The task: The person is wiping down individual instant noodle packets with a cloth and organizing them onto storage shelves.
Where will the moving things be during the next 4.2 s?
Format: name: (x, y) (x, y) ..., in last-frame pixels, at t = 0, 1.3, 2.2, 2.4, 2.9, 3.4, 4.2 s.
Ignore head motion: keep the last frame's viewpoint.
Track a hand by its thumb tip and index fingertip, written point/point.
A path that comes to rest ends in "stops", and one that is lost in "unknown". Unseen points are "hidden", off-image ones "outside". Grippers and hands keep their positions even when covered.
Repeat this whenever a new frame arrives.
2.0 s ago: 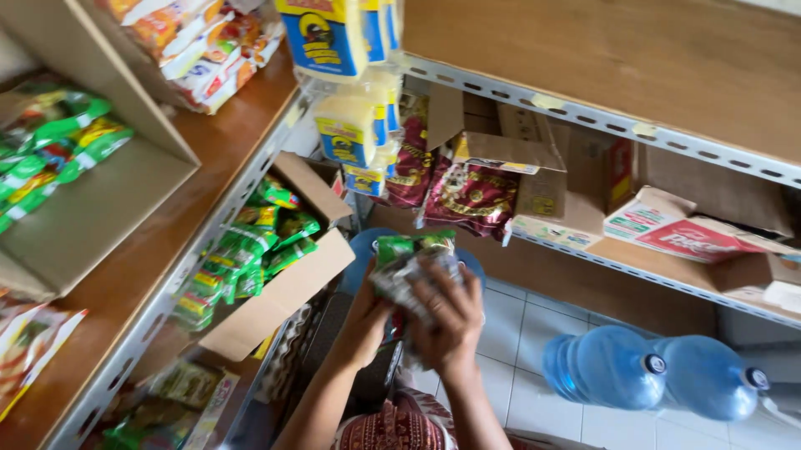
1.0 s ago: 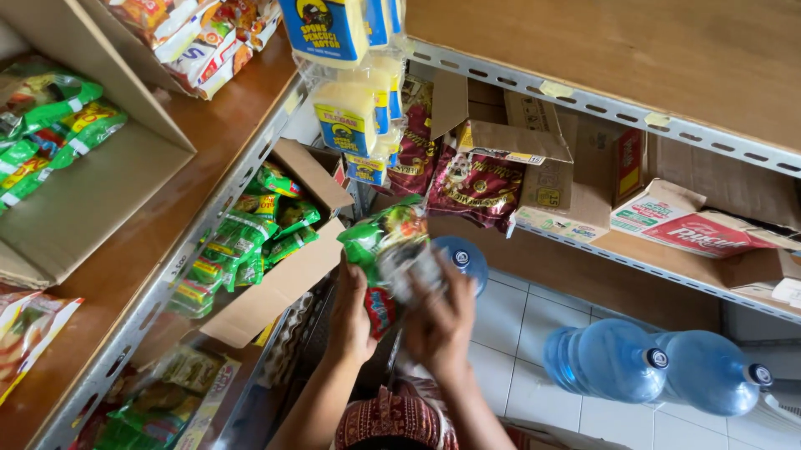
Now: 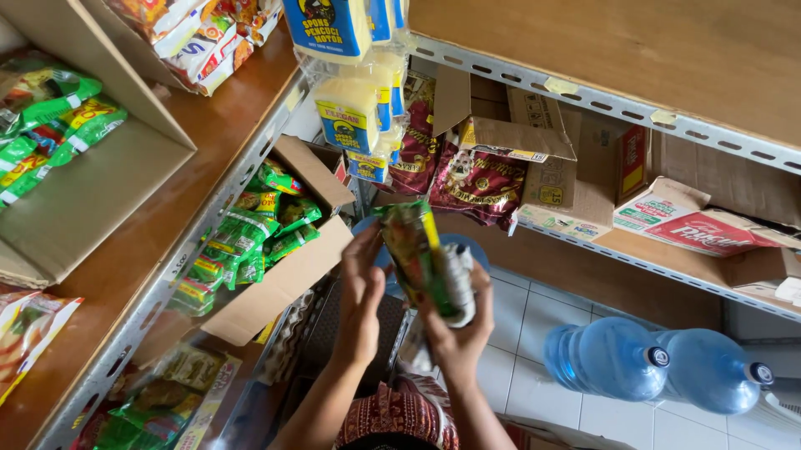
checkered cloth: (456, 285) (386, 303) (406, 302) (434, 258) (406, 265) (420, 337) (415, 301)
green instant noodle packet: (413, 256) (388, 251) (399, 256) (395, 289) (369, 265) (385, 266) (48, 44)
left hand: (377, 273)/(370, 225) (348, 270)/(358, 222) (368, 277)/(388, 241) (371, 276)/(396, 250) (323, 259)/(357, 246) (392, 289)/(341, 242) (17, 21)/outside
right hand: (428, 293)/(459, 261) (386, 327)/(387, 303) (402, 327)/(419, 295) (422, 282)/(425, 265) (402, 289)/(412, 266) (424, 287)/(427, 262) (409, 296)/(409, 271)

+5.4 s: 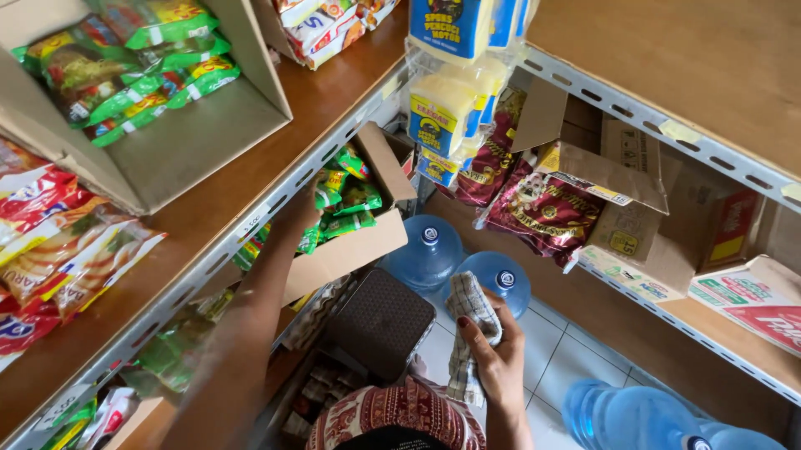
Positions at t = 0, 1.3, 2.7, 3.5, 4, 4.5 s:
checkered cloth: (471, 325) (479, 294) (509, 332) (423, 335) (414, 341) (462, 322)
green instant noodle packet: hidden (432, 274) (427, 295) (454, 287) (434, 284) (426, 301)
left hand: (316, 208)/(314, 166) (386, 295)/(413, 270) (359, 287)/(395, 248) (400, 279)/(451, 285) (389, 293)/(431, 290) (404, 309)/(429, 272)
right hand: (463, 322)/(471, 289) (468, 317)/(472, 290) (498, 312)/(503, 291) (414, 363)/(405, 338) (399, 360)/(397, 335) (465, 329)/(471, 297)

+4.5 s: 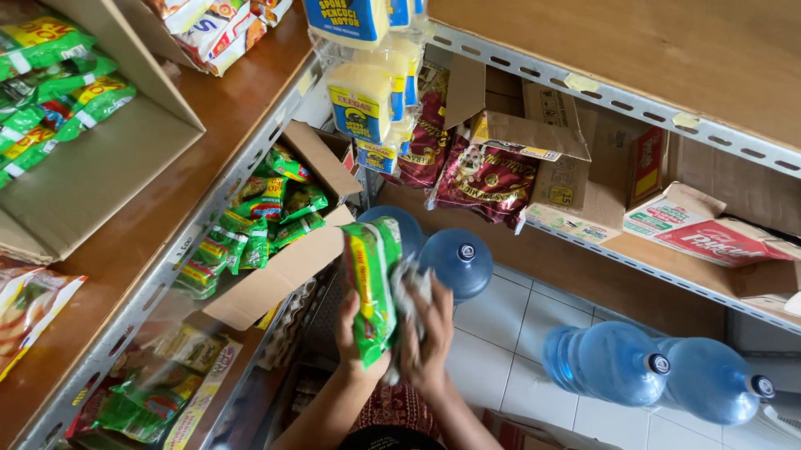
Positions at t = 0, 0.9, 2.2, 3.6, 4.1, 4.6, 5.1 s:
checkered cloth: (411, 300) (444, 358) (422, 297) (414, 312) (410, 316) (403, 313) (412, 308)
green instant noodle packet: (373, 288) (406, 271) (252, 222) outside outside outside outside
left hand: (350, 298)/(374, 259) (372, 277)/(350, 231) (256, 260)/(229, 219) (84, 50)/outside (70, 92)/outside (328, 216)/(324, 198) (297, 221)/(295, 220)
right hand: (415, 306)/(414, 274) (453, 309)/(441, 269) (419, 294)/(416, 269) (409, 311)/(400, 289) (406, 314)/(395, 291) (401, 317)/(393, 292) (409, 311)/(404, 286)

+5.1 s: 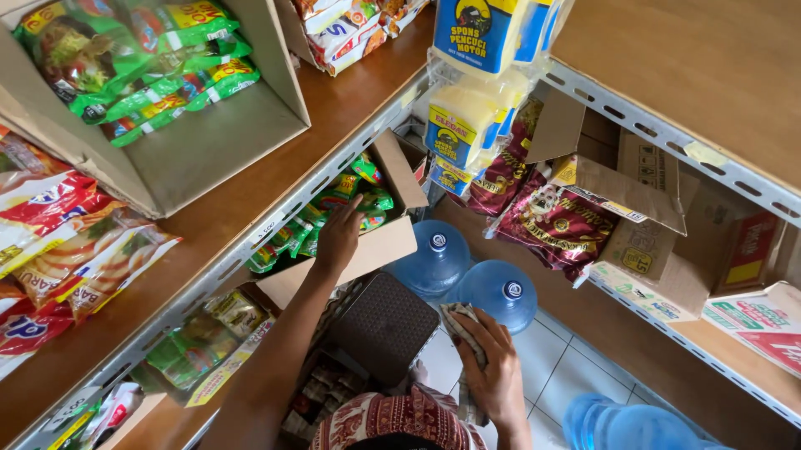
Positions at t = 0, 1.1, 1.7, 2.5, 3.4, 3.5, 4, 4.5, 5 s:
checkered cloth: (464, 340) (394, 309) (406, 316) (487, 315) (402, 338) (414, 313) (395, 346) (420, 336) (446, 318)
green instant noodle packet: (365, 222) (413, 265) (429, 270) (451, 284) (416, 284) (421, 283) (418, 292) (416, 292) (418, 301)
left hand: (360, 218)/(358, 217) (362, 288)/(369, 277) (367, 289)/(374, 268) (381, 281)/(407, 282) (382, 282)/(419, 279) (385, 281)/(419, 283) (388, 288)/(425, 286) (390, 288)/(426, 280) (385, 287)/(429, 287)
right hand: (460, 342)/(460, 315) (393, 326)/(401, 293) (405, 343)/(398, 318) (476, 317)/(478, 299) (388, 356)/(382, 337) (405, 344)/(398, 325) (383, 376)/(364, 363) (418, 348)/(403, 324) (429, 334)/(425, 308)

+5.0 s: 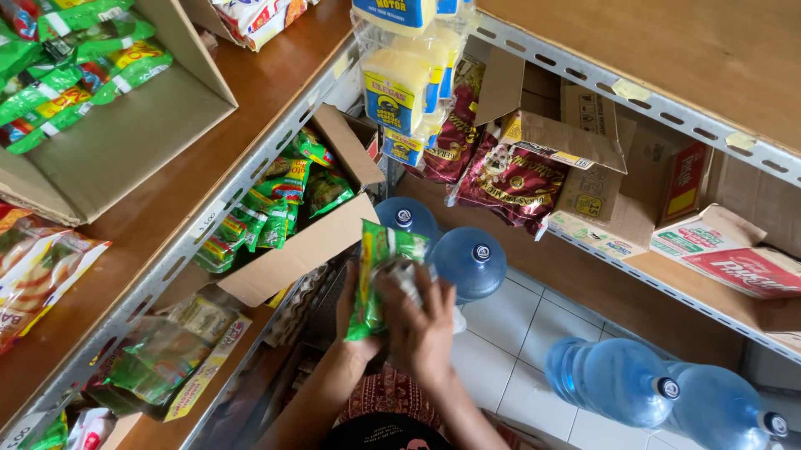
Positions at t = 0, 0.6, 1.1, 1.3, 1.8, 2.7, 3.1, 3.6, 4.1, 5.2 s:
checkered cloth: (407, 285) (426, 353) (403, 294) (446, 244) (416, 248) (379, 293) (378, 301) (378, 300) (411, 301) (433, 310)
green instant noodle packet: (382, 275) (403, 258) (385, 251) (394, 264) (375, 275) (378, 246) (355, 245) (349, 248) (352, 264) outside
left hand: (347, 266)/(391, 260) (363, 278)/(362, 227) (358, 277)/(369, 251) (370, 291)/(377, 252) (368, 304)/(362, 253) (342, 292)/(361, 265) (324, 291)/(361, 272) (323, 283)/(351, 260) (314, 295)/(338, 261) outside
right hand: (392, 303)/(383, 278) (447, 301)/(434, 258) (394, 317)/(375, 298) (432, 250)/(429, 221) (400, 260)/(390, 228) (372, 309)/(353, 280) (382, 313)/(374, 283) (378, 322)/(368, 293) (400, 278)/(411, 246) (425, 306)/(426, 276)

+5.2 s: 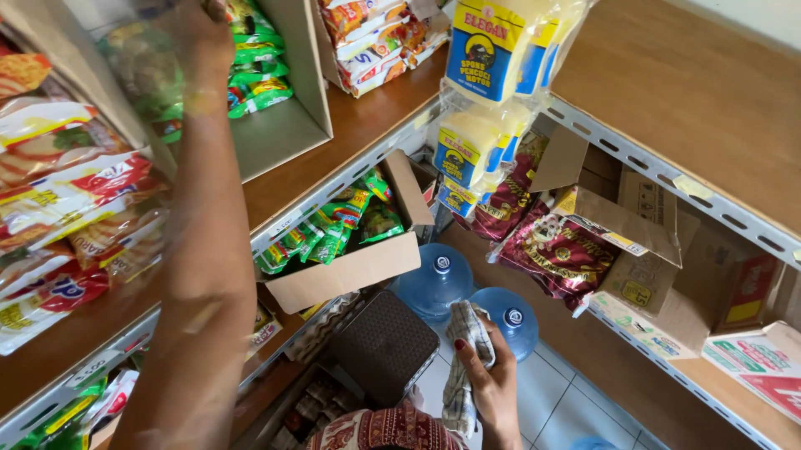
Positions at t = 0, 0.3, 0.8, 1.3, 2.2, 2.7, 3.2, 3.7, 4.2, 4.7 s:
checkered cloth: (466, 350) (471, 349) (461, 345) (451, 341) (393, 316) (413, 320) (420, 340) (479, 348) (443, 347) (450, 329)
green instant noodle packet: hidden hidden (278, 256) (292, 252) (414, 291) (427, 274) (433, 282) (442, 308) (440, 294) (438, 294)
left hand: (211, 3)/(211, 3) (198, 23)/(168, 21) (400, 269)/(402, 250) (278, 242)/(273, 240) (381, 317)/(403, 306) (379, 285)/(399, 261) (401, 303)/(419, 267) (390, 323)/(413, 285) (398, 310)/(425, 281) (399, 329)/(413, 309)
right hand: (459, 345)/(465, 316) (467, 344)/(472, 315) (452, 342)/(459, 312) (443, 338)/(451, 306) (392, 333)/(388, 311) (401, 346)/(396, 325) (407, 359)/(403, 333) (477, 327)/(479, 308) (418, 374)/(447, 329) (429, 341)/(436, 322)

